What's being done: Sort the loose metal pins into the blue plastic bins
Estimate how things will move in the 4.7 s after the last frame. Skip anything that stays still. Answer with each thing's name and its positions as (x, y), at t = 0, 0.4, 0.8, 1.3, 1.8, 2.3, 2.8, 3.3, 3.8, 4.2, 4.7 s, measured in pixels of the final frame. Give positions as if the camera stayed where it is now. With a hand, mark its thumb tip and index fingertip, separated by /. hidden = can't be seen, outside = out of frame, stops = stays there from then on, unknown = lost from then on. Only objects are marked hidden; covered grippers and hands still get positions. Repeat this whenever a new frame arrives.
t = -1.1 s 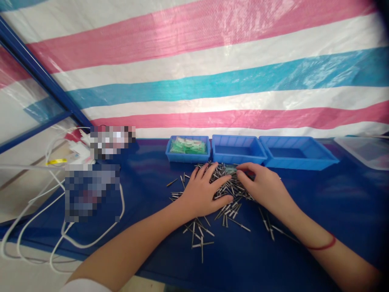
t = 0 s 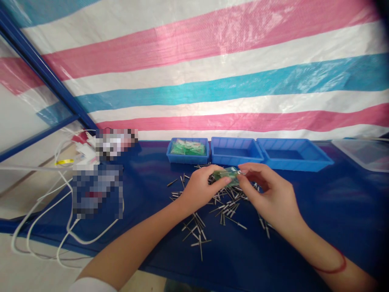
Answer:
small green plastic bag: (227, 175) (226, 176) (238, 170) (217, 167) (232, 180) (206, 145) (194, 146) hidden hidden hidden hidden
pile of metal pins: (225, 203) (225, 203) (225, 203) (225, 203) (225, 203) (225, 203) (225, 203) (225, 203) (225, 198) (228, 197) (230, 193)
left hand: (231, 181)/(228, 175) (227, 179)/(221, 181) (219, 164)/(224, 169) (215, 166)/(215, 167) (227, 188)/(239, 180) (201, 149)/(200, 140) (207, 189)/(202, 161) (206, 234)/(193, 189) (214, 244)/(208, 186) (228, 224)/(221, 183) (233, 229)/(222, 176)
right hand: (240, 178)/(239, 170) (230, 183)/(226, 175) (245, 178)/(242, 174) (238, 181)/(236, 174) (240, 178)/(240, 173) (239, 182)/(241, 165) (255, 222)/(250, 188) (259, 233)/(252, 186) (249, 225)/(238, 177) (236, 218)/(225, 184) (233, 214)/(226, 173)

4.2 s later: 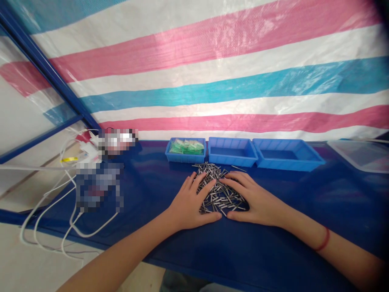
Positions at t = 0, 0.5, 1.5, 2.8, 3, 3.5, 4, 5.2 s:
pile of metal pins: (217, 192) (220, 189) (212, 187) (224, 193) (225, 194) (226, 191) (227, 190) (208, 187)
left hand: (221, 220)/(216, 181) (226, 225)/(218, 175) (222, 191)/(214, 174) (225, 231)/(225, 183) (225, 230)/(226, 184) (225, 227)/(225, 182) (225, 217)/(220, 174) (196, 170)/(197, 166)
right hand: (230, 214)/(220, 182) (227, 211)/(222, 171) (214, 203)/(212, 173) (232, 163)/(223, 157) (230, 162)/(220, 156) (255, 158)/(262, 159) (250, 209)/(254, 177) (215, 188)/(213, 179)

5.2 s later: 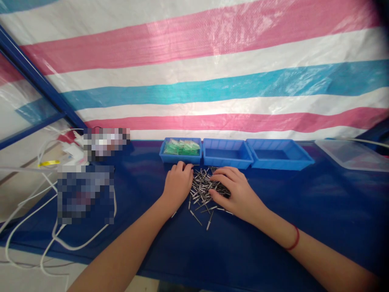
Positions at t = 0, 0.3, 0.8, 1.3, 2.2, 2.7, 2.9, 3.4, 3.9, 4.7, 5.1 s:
pile of metal pins: (205, 190) (206, 188) (208, 187) (220, 189) (213, 188) (218, 192) stops
metal pin: hidden hidden hidden hidden (196, 164) (216, 183) (217, 184) (221, 175) (234, 151) stops
left hand: (192, 172)/(192, 167) (192, 171)/(193, 167) (192, 171)/(191, 169) (190, 170)/(191, 173) (191, 166)/(193, 169) (219, 187)/(219, 185) (223, 190)/(224, 190) (212, 179)/(211, 173) (191, 172)/(193, 171) (200, 177)/(197, 178) (200, 178)/(199, 179)
right hand: (212, 190)/(210, 181) (215, 190)/(211, 184) (216, 195)/(210, 190) (193, 231)/(179, 218) (211, 199)/(208, 186) (223, 185)/(223, 186) (223, 188)/(219, 186) (227, 175)/(224, 181) (237, 166)/(232, 165) (227, 179)/(221, 179) (226, 180)/(220, 180)

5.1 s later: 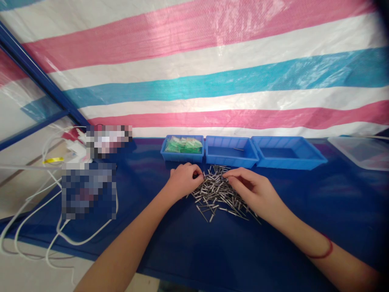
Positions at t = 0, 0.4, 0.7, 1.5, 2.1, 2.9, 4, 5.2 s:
metal pin: hidden hidden (201, 165) (222, 183) (241, 149) (243, 153) stops
metal pin: hidden hidden hidden hidden hidden hidden (223, 185) (235, 152)
left hand: (202, 177)/(201, 177) (202, 178)/(201, 180) (199, 168)/(199, 171) (227, 187)/(229, 189) (203, 167)/(203, 161) (198, 170)/(197, 172) (229, 191)/(229, 190) (201, 175)/(203, 175)
right hand: (228, 179)/(223, 179) (229, 180)/(222, 180) (228, 180)/(224, 177) (229, 186)/(219, 182) (246, 153)/(239, 158) (234, 170)/(229, 171) (228, 182)/(226, 180) (245, 156)/(236, 160)

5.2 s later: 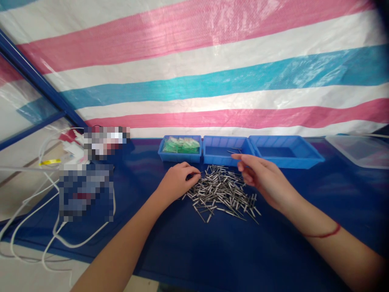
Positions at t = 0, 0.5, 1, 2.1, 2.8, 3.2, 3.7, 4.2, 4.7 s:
metal pin: hidden hidden hidden hidden hidden (200, 163) (218, 178) (219, 176) (223, 182)
left hand: (198, 176)/(201, 175) (199, 179)/(196, 180) (196, 179)/(194, 181) (202, 180)/(199, 180) (202, 179)/(197, 182) (203, 166)/(202, 171) (217, 176)/(219, 179) (214, 179)/(218, 176) (216, 181)/(222, 179)
right hand: (242, 156)/(234, 160) (233, 167)/(228, 170) (229, 171)/(224, 175) (228, 174)/(222, 178) (226, 175)/(221, 178) (222, 179)/(217, 180) (216, 183)/(214, 189) (223, 180)/(219, 184) (229, 190)/(229, 185)

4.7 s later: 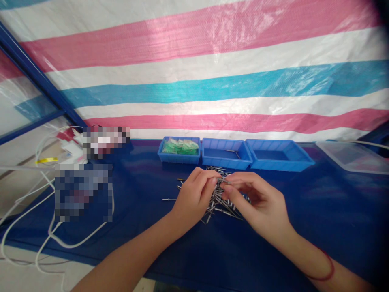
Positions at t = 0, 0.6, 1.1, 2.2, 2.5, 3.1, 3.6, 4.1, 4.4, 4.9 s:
metal pin: (221, 182) (230, 152) stops
left hand: (215, 181)/(221, 180) (197, 168)/(198, 158) (192, 182)/(196, 184) (209, 197)/(206, 198) (210, 202)/(207, 202) (212, 201)/(208, 203) (210, 199)/(205, 197) (210, 200)/(203, 200) (208, 197)/(204, 199) (212, 180)/(212, 183)
right hand: (227, 189)/(227, 185) (232, 154)/(236, 154) (239, 169)/(236, 165) (221, 192)/(213, 188) (220, 192)/(212, 188) (220, 193)/(211, 188) (220, 193)/(210, 189) (220, 193)/(210, 189) (220, 193)/(210, 188) (218, 189)/(214, 184)

